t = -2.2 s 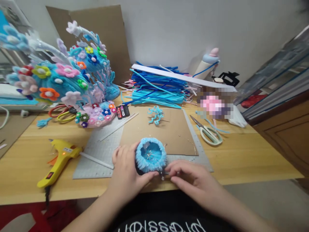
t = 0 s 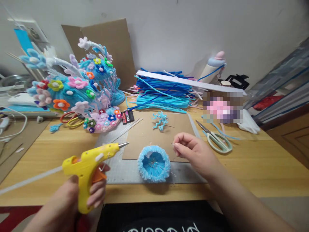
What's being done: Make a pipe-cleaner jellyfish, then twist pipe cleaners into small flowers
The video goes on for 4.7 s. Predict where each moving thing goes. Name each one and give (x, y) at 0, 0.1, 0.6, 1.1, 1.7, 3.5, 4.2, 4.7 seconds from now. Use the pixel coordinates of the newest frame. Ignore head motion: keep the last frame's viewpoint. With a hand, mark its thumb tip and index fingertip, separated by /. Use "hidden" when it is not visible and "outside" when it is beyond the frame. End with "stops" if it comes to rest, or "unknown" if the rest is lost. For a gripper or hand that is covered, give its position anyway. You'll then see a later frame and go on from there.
yellow hot glue gun: (88, 166) (112, 171) (130, 179) (130, 180) (130, 182) hidden (79, 156) (79, 156)
thin clear beaded strand: (172, 146) (173, 149) (181, 167) (177, 171) (177, 174) (189, 153) hidden hidden
left hand: (76, 182)/(105, 180) (102, 173)/(127, 178) (118, 178)/(136, 193) unknown
right hand: (173, 145)/(175, 147) (174, 150)/(177, 153) (180, 165)/(184, 170) (176, 170)/(181, 173) (175, 171)/(179, 175) (189, 152)/(190, 155) (161, 163)/(161, 166) (156, 166)/(159, 168)

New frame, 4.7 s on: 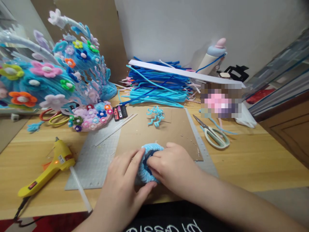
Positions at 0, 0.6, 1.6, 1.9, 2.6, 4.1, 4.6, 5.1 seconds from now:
right hand: (151, 167)/(154, 170) (149, 166)/(152, 168) (151, 167)/(153, 169) (153, 165)/(155, 166) (150, 168)/(151, 167) (165, 149)/(162, 149) (171, 166)/(171, 166) (173, 166)/(172, 169)

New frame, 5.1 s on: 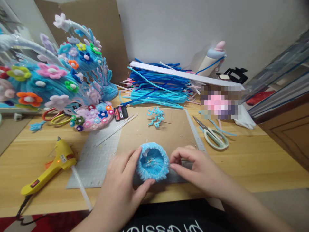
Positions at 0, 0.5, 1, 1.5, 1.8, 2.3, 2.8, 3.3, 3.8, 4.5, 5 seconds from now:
blue pipe-cleaner jellyfish dome: (153, 162) (154, 162) (151, 162) (150, 164) (150, 163) (150, 161) (149, 158) (148, 157) (149, 163) (147, 163) (145, 162)
left hand: (147, 176)/(143, 149) (148, 176)/(143, 149) (147, 176)/(142, 148) (142, 177)/(139, 153) (142, 183)/(158, 177) (149, 182)/(164, 178) (156, 181)/(162, 178) (160, 179)/(163, 178) (126, 173)/(129, 171) (129, 174)/(130, 175) (128, 175)/(128, 178)
right hand: (172, 166)/(172, 169) (173, 167)/(171, 166) (158, 168)/(156, 173) (163, 152)/(158, 144) (161, 155)/(156, 146) (159, 157)/(151, 147) (158, 155)/(153, 146) (157, 156)/(153, 146) (159, 157)/(154, 148) (149, 196)/(148, 172) (147, 191)/(146, 173)

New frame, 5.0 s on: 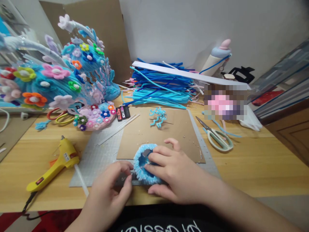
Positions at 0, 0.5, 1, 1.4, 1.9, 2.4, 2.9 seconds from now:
left hand: (129, 176)/(130, 178) (135, 176)/(136, 167) (138, 173)/(145, 169) (138, 173)/(145, 171) (138, 173)/(145, 171) (133, 176)/(139, 174) (147, 185)/(135, 155)
right hand: (148, 192)/(148, 174) (148, 191)/(146, 174) (149, 189)/(150, 174) (148, 190)/(145, 173) (148, 191)/(147, 175) (152, 188)/(148, 175) (156, 188)/(151, 172)

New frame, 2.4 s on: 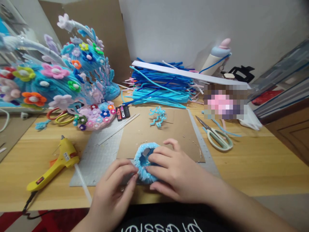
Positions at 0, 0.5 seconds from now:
left hand: (133, 176)/(139, 173) (147, 184)/(135, 154)

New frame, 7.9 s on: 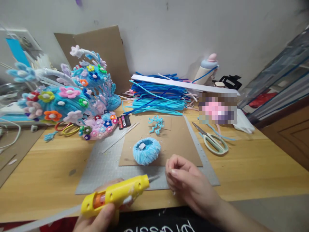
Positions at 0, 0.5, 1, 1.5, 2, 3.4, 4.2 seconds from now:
blue pipe-cleaner jellyfish dome: (146, 151) (146, 151) (146, 156) (154, 159) stops
thin clear beaded strand: (169, 173) (166, 149) (161, 167) (172, 167) (175, 161) (159, 154) (162, 155)
right hand: (170, 170)/(173, 174) (167, 149)/(169, 152) (164, 166)/(163, 171) (174, 164)/(175, 169) (176, 160)/(176, 161) (163, 155)/(161, 158) (166, 155)/(165, 158)

